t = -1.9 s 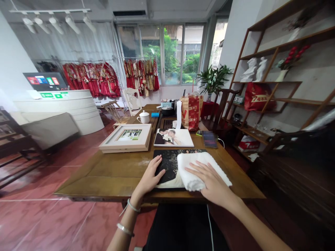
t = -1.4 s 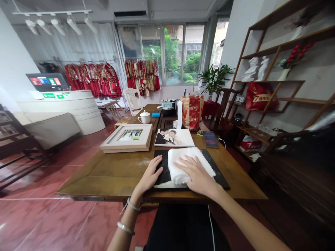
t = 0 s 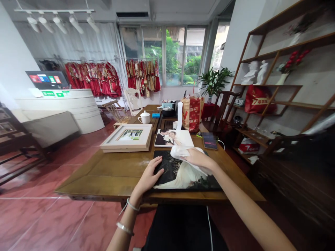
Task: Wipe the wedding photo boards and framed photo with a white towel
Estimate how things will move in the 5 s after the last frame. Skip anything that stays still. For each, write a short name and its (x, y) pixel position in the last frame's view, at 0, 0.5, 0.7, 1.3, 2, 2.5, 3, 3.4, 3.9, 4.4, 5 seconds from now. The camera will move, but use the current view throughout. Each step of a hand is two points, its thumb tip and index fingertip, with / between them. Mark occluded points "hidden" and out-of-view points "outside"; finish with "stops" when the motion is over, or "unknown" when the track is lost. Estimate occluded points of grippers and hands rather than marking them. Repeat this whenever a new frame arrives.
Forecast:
white towel: (186, 155) (171, 150) (189, 150) (186, 169) (188, 183) (190, 153) (207, 168) (200, 152) (208, 172) (185, 165) (209, 156)
right hand: (186, 160)/(183, 157) (169, 153)/(168, 150) (183, 158)/(178, 151) (189, 187)/(171, 168) (199, 205)/(172, 184) (188, 167)/(176, 152) (210, 185)/(191, 166) (198, 164)/(187, 151) (214, 188)/(193, 170) (189, 183)/(170, 165) (201, 164)/(194, 152)

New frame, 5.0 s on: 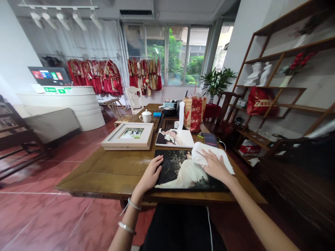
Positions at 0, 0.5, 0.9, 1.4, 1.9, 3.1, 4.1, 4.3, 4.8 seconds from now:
white towel: (211, 156) (190, 183) (209, 157) (197, 181) (200, 154) (211, 158) (205, 151) (204, 155) (205, 164)
right hand: (203, 164)/(196, 152) (199, 207)/(173, 184) (202, 168)/(193, 153) (206, 205)/(181, 181) (191, 163)/(186, 150) (211, 171)/(197, 156) (202, 161)/(191, 148) (203, 170)/(190, 154) (209, 182)/(190, 163)

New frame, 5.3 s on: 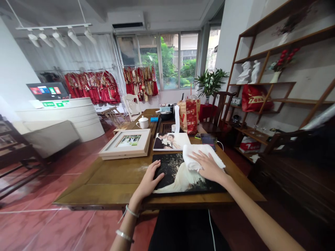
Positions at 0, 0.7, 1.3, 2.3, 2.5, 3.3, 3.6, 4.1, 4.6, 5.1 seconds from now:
white towel: (202, 156) (197, 152) (198, 182) (204, 171) (193, 153) (194, 162) (185, 172) (198, 171) (189, 168) (180, 165)
left hand: (162, 174)/(163, 164) (162, 174)/(163, 165) (162, 174)/(163, 165) (162, 174)/(163, 165) (162, 174)/(163, 164) (161, 173)/(162, 164) (156, 169)/(161, 163) stops
right hand: (202, 170)/(188, 156) (194, 163)/(184, 151) (208, 204)/(182, 182) (205, 187)/(187, 168) (188, 163)/(180, 152) (193, 176)/(180, 161) (184, 190)/(170, 170) (196, 186)/(185, 170) unknown

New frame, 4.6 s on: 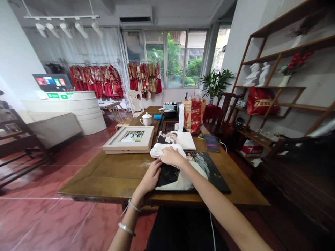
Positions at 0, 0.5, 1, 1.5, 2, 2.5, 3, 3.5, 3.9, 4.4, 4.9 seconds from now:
white towel: (193, 167) (185, 163) (186, 161) (183, 167) (190, 161) (191, 185) (198, 153) (201, 195) (202, 155) (195, 188) (207, 156)

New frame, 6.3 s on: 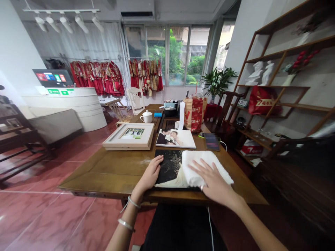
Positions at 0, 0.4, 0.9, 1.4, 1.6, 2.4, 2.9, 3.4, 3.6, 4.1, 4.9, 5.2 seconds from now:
white towel: (205, 168) (203, 169) (193, 162) (207, 165) (202, 152) (205, 157) (187, 186) (198, 152) (188, 158) (196, 172) (192, 159) (171, 150)
right hand: (207, 187)/(188, 166) (210, 187)/(188, 168) (194, 180)/(179, 161) (207, 179)/(191, 162) (194, 161)/(188, 149) (199, 169)/(190, 155) (194, 214)/(169, 184) (192, 160)/(187, 150) (185, 174)/(175, 157) (193, 192)/(179, 169) (183, 167)/(182, 159) (160, 152)/(164, 151)

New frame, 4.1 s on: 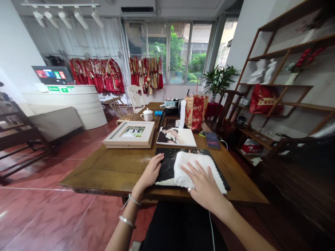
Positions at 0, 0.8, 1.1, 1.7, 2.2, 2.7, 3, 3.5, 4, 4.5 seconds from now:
white towel: (197, 171) (193, 157) (172, 148) (187, 152) (190, 176) (185, 160) (193, 182) (193, 153) (206, 171) (191, 154)
right hand: (194, 190)/(180, 168) (184, 166)/(183, 157) (161, 150)/(165, 149) (179, 161)/(175, 149) (187, 197)/(173, 174) (173, 175)/(169, 158) (188, 206)/(175, 181) (183, 165)/(179, 151) (198, 185)/(188, 168) (177, 163)/(177, 150)

